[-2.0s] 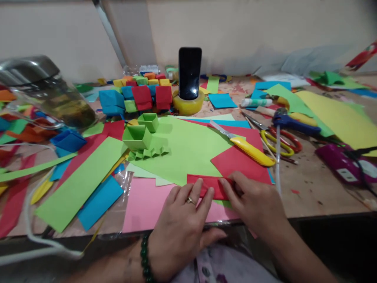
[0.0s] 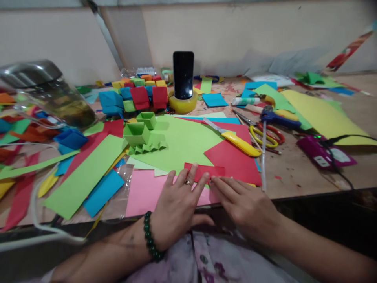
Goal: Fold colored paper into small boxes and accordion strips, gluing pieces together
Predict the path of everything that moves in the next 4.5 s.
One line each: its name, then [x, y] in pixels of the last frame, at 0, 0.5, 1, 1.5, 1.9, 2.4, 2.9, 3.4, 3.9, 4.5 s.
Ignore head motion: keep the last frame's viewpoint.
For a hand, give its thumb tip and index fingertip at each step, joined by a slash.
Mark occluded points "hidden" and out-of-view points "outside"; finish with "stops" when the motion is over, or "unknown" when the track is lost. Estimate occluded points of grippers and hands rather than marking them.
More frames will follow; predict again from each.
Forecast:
red folded paper strip: [204, 173] [204, 175] [203, 175] [205, 170] [207, 171] [230, 192] [205, 157] [201, 147] [200, 172] [200, 177]
left hand: [214, 223]/[207, 174] [199, 224]/[194, 178] [197, 217]/[185, 178] [211, 183]/[210, 184] [215, 183]/[213, 185] [214, 191]/[226, 199] [177, 174]/[185, 173] [192, 173]/[191, 165] [184, 176]/[193, 177] [199, 191]/[197, 176]
right hand: [222, 198]/[210, 184] [233, 196]/[216, 188] [234, 195]/[222, 188] [234, 190]/[224, 190] [248, 178]/[235, 172] [249, 188]/[258, 166] [217, 184]/[207, 183] [209, 156]/[207, 157] [221, 176]/[212, 175] [212, 181]/[209, 181]

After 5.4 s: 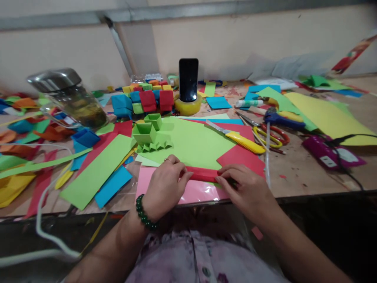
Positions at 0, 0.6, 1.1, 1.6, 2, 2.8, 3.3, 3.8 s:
left hand: [191, 172]/[186, 178] [190, 170]/[184, 175] [190, 169]/[183, 175] [190, 169]/[183, 176] [190, 170]/[182, 177] [211, 212]/[204, 178] [202, 208]/[197, 181] [192, 184]/[193, 186]
right hand: [220, 176]/[220, 182] [219, 174]/[221, 181] [219, 174]/[222, 180] [219, 174]/[222, 180] [220, 174]/[224, 180] [219, 173]/[221, 176] [224, 173]/[222, 177] [214, 185]/[210, 185]

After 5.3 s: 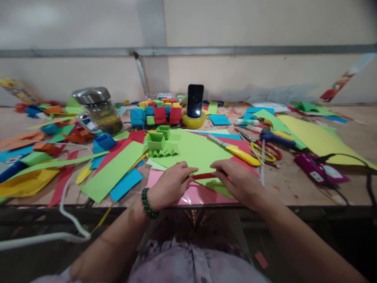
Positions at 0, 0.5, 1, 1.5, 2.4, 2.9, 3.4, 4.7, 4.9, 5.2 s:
red folded paper strip: [203, 176] [210, 189] [258, 197] outside outside outside outside [227, 192] [221, 196] [221, 199]
left hand: [194, 177]/[200, 171] [205, 189]/[211, 192] [190, 217]/[187, 228] outside outside outside outside [215, 201]/[214, 182] [222, 196]/[220, 202] [223, 207]/[218, 215]
right hand: [215, 171]/[211, 171] [214, 182]/[217, 187] [276, 193]/[279, 205] outside outside [232, 282]/[234, 277] outside [240, 182]/[243, 173] [227, 186]/[227, 174] [225, 186]/[224, 170]

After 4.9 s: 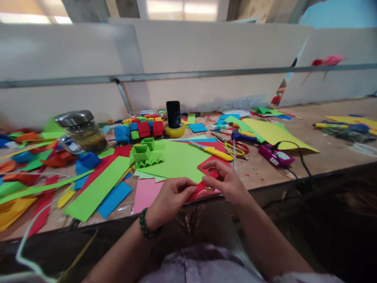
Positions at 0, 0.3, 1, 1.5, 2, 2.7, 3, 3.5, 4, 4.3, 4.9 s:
red folded paper strip: [200, 187] [201, 190] [200, 250] [207, 221] [190, 186] [182, 174] [181, 173] [181, 173] [181, 172] stops
blue hot glue gun: [242, 138] [242, 138] [242, 138] [242, 138] [242, 138] [240, 137] [237, 136] [239, 133] [256, 132] [274, 130] [208, 178]
left hand: [201, 186]/[201, 193] [202, 194]/[200, 204] [210, 261]/[209, 261] [199, 237]/[205, 224] [183, 191]/[187, 184] [172, 179]/[176, 179] [173, 179]/[176, 182] [172, 177]/[176, 181] [173, 177]/[176, 181] [175, 179]/[178, 180] [174, 181]/[178, 172]
right hand: [203, 177]/[204, 169] [201, 177]/[201, 166] [205, 229]/[204, 200] [211, 205]/[212, 192] [197, 174]/[196, 166] [241, 142]/[240, 141] [236, 138]/[239, 135] [239, 134]/[243, 131] unknown

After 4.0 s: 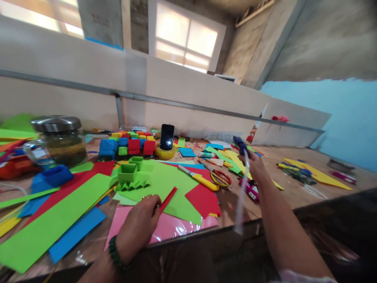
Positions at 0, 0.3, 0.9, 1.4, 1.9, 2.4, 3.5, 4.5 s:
blue hot glue gun: [235, 165] [250, 167] [193, 209] [192, 207] [196, 193] [198, 189] [201, 205] [221, 172]
left hand: [157, 206]/[160, 210] [160, 209]/[163, 210] [158, 210]/[164, 200] [160, 209]/[165, 205] [159, 209]/[168, 208] [158, 210]/[168, 207] [159, 209]/[166, 209] [161, 210]/[169, 207]

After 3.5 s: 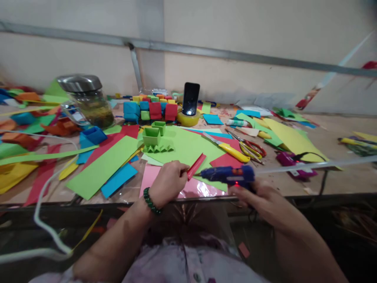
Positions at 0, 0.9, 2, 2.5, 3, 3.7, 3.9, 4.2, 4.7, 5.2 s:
red folded paper strip: [196, 166] [200, 169] [191, 173] [192, 175] [193, 176] [186, 178] [186, 177] [200, 179] outside outside
blue hot glue gun: [232, 175] [257, 143] [262, 147] stops
left hand: [185, 172]/[192, 173] [187, 173]/[195, 172] [180, 182]/[188, 179] [198, 189]/[191, 180] [202, 189]/[195, 178] [180, 182]/[183, 174] [177, 180]/[179, 175] [180, 178]/[177, 163] [219, 268]/outside outside
right hand: [232, 184]/[236, 194] [260, 146]/[254, 141] [205, 173]/[195, 170] [200, 182]/[198, 179] [201, 184]/[200, 180] [204, 180]/[194, 175] [197, 177]/[197, 176] [197, 185]/[204, 184] [220, 267]/[220, 253] outside

